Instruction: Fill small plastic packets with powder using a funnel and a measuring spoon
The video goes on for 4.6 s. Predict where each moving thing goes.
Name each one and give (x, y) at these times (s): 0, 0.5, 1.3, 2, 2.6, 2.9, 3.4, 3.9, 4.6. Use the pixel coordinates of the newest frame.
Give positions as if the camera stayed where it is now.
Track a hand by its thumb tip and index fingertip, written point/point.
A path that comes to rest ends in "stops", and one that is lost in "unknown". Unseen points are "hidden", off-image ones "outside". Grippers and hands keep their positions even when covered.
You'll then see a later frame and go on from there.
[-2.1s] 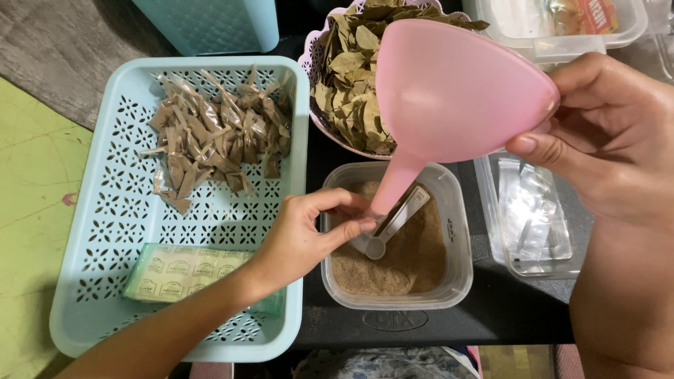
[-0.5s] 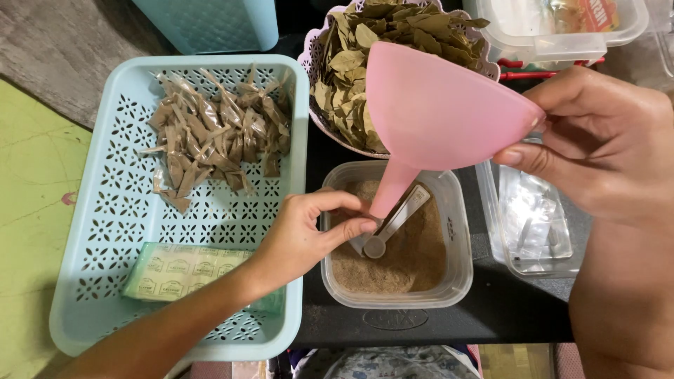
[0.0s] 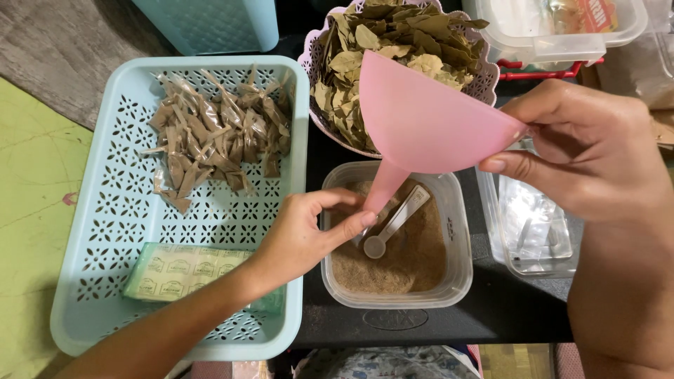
pink plastic funnel: (427, 124) (424, 119) (302, 183) (311, 212) (313, 213) (309, 220) stops
white measuring spoon: (396, 222) (396, 222) (396, 222) (392, 248) (380, 256) (405, 244) (417, 217) (410, 178) (341, 166)
left hand: (370, 221)/(370, 203) (364, 210)/(372, 188) (265, 230)/(249, 223) (259, 234)/(256, 231) (253, 235)/(255, 230) (255, 233)/(255, 237) (258, 239)/(257, 235) (263, 240)/(263, 223) (252, 241)/(263, 225)
right hand: (485, 169)/(500, 130) (472, 163)/(487, 131) (381, 236)/(335, 222) (400, 221)/(396, 224) (394, 241)/(387, 247) (420, 235)/(411, 243) (436, 210)/(413, 213) (438, 176)/(411, 170) (388, 140)/(366, 152)

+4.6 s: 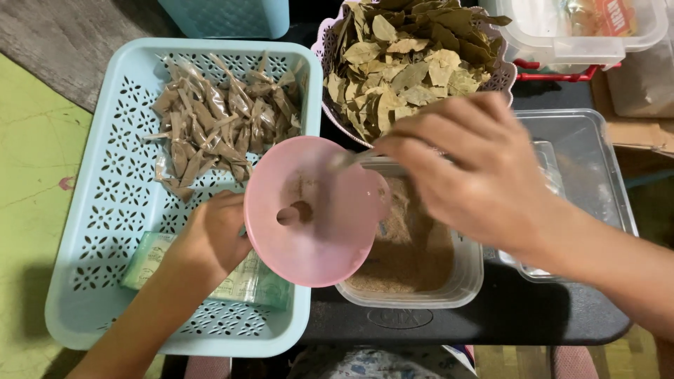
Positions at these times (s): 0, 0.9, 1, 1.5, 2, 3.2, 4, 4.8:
white measuring spoon: (358, 158) (415, 227) (411, 237) (433, 222) (411, 183) hidden (423, 238) (365, 180)
left hand: (253, 232)/(265, 216) (286, 219)/(263, 236) (259, 233)/(262, 228) (256, 233)/(257, 235) (257, 232)/(261, 228) (256, 238)/(255, 241) (266, 238)/(273, 236) (263, 234)/(271, 231)
right hand: (405, 134)/(383, 145) (441, 225)/(417, 221) (443, 232)/(415, 234) (445, 224)/(430, 211) (430, 186)/(410, 172) (414, 235)/(378, 233) (439, 229)/(426, 241) (395, 175)/(367, 171)

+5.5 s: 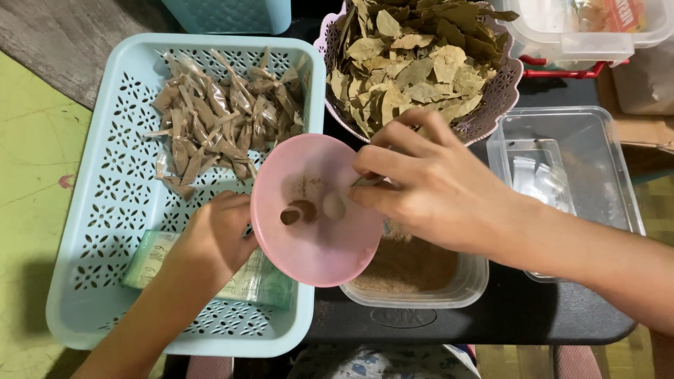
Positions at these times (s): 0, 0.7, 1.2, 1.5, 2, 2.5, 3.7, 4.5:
pink plastic funnel: (316, 211) (315, 212) (313, 209) (317, 205) (315, 201) (312, 170) (363, 109) (351, 106)
white measuring spoon: (356, 189) (320, 194) (320, 187) (370, 167) (414, 229) (421, 232) stops
small clear plastic packet: hidden hidden hidden hidden hidden hidden (389, 244) (388, 211)
left hand: (266, 234)/(265, 228) (265, 239)/(264, 208) (266, 234)/(267, 225) (263, 227)/(263, 225) (264, 228)/(264, 224) (297, 217)/(295, 193) (386, 209)/(385, 171) (379, 204)/(384, 186)
right hand: (367, 198)/(360, 191) (346, 205)/(330, 189) (360, 185)/(341, 179) (401, 164)/(381, 154) (409, 233)/(402, 183) (431, 152)/(385, 99) (390, 212)/(383, 209) (382, 227)/(354, 172)

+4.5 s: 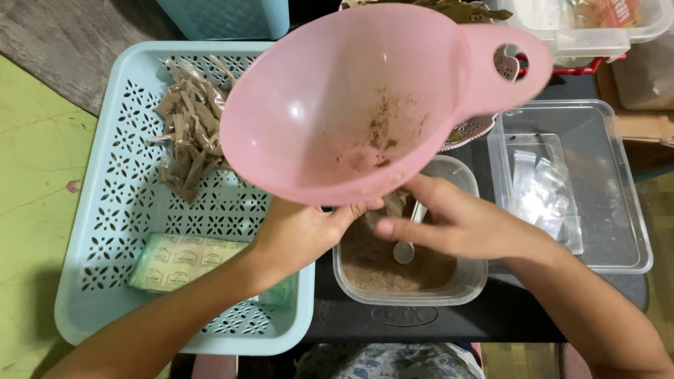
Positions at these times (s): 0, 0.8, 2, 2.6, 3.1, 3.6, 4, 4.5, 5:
pink plastic funnel: (348, 109) (364, 115) (356, 104) (357, 107) (423, 127) (402, 190) (393, 219) stops
small clear plastic packet: (385, 213) (387, 220) (389, 214) (386, 216) (369, 217) (344, 168) (370, 194) (391, 194) (380, 192)
left hand: (376, 206)/(381, 188) (376, 196)/(369, 150) (382, 194)/(373, 198) (383, 197)/(371, 200) (367, 211)/(375, 196) (331, 155)/(334, 150) (375, 192)/(370, 180) (382, 202)/(386, 182) (373, 193)/(375, 191)
right hand: (379, 228)/(352, 174) (391, 229)/(368, 168) (377, 223)/(367, 157) (391, 206)/(394, 110) (460, 170)/(484, 139) (420, 231)/(427, 207) (394, 228)/(393, 179) (402, 172)/(404, 174) (393, 195)/(371, 169)

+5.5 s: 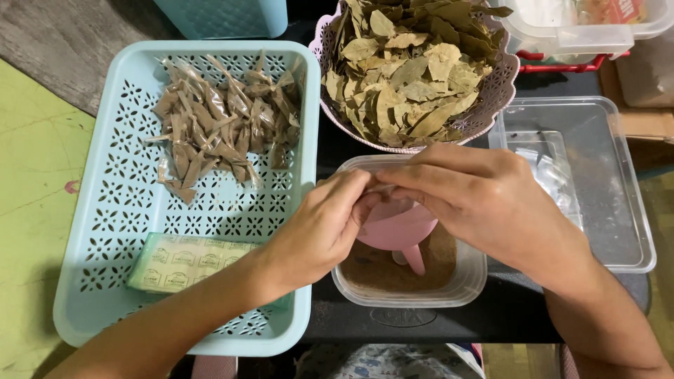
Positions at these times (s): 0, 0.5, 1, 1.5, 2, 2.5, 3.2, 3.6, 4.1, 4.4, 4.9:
small clear plastic packet: (382, 194) (390, 193) (390, 190) (374, 201) (374, 175) (372, 157) (374, 190) (382, 206) (383, 212) (376, 210) (373, 204)
left hand: (372, 204)/(384, 194) (371, 204)/(380, 201) (374, 210)/(381, 198) (350, 179)/(359, 164) (348, 177)/(353, 152) (359, 181)/(358, 157) (374, 202)/(375, 187) (392, 225)/(387, 210) (387, 226)/(388, 213) (380, 225)/(381, 215) (376, 219)/(376, 200)
right hand: (410, 185)/(384, 168) (418, 178)/(410, 177) (428, 154)/(417, 163) (384, 181)/(401, 195) (415, 214)/(370, 205) (366, 193)/(367, 180) (388, 183)/(392, 189) (393, 209)/(381, 191) (386, 204)/(384, 197) (382, 206)/(384, 185) (385, 187)/(392, 181)

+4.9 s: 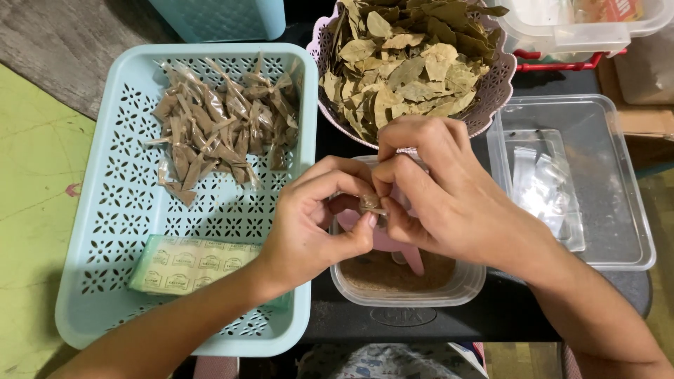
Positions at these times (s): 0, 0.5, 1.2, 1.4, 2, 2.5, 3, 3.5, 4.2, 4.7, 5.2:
small clear plastic packet: (372, 205) (367, 189) (372, 195) (373, 213) (374, 215) (380, 216) (393, 212) (383, 204) (392, 202) (380, 207) (389, 208)
left hand: (375, 220)/(375, 202) (367, 208)/(370, 188) (373, 212)/(374, 190) (370, 209)/(369, 196) (368, 207)/(371, 200) (372, 215)/(374, 204) (379, 215)/(379, 212) (375, 220)/(377, 186) (382, 214)/(395, 206) (385, 214)/(399, 188) (392, 230)/(401, 199)
right hand: (383, 189)/(390, 182) (378, 188)/(377, 167) (383, 196)/(382, 175) (374, 204)/(378, 180) (383, 195)/(385, 180) (384, 197)/(386, 186) (397, 190)/(391, 191) (399, 192)/(393, 185) (405, 174)/(405, 182) (393, 197)/(387, 191) (412, 174)/(409, 180)

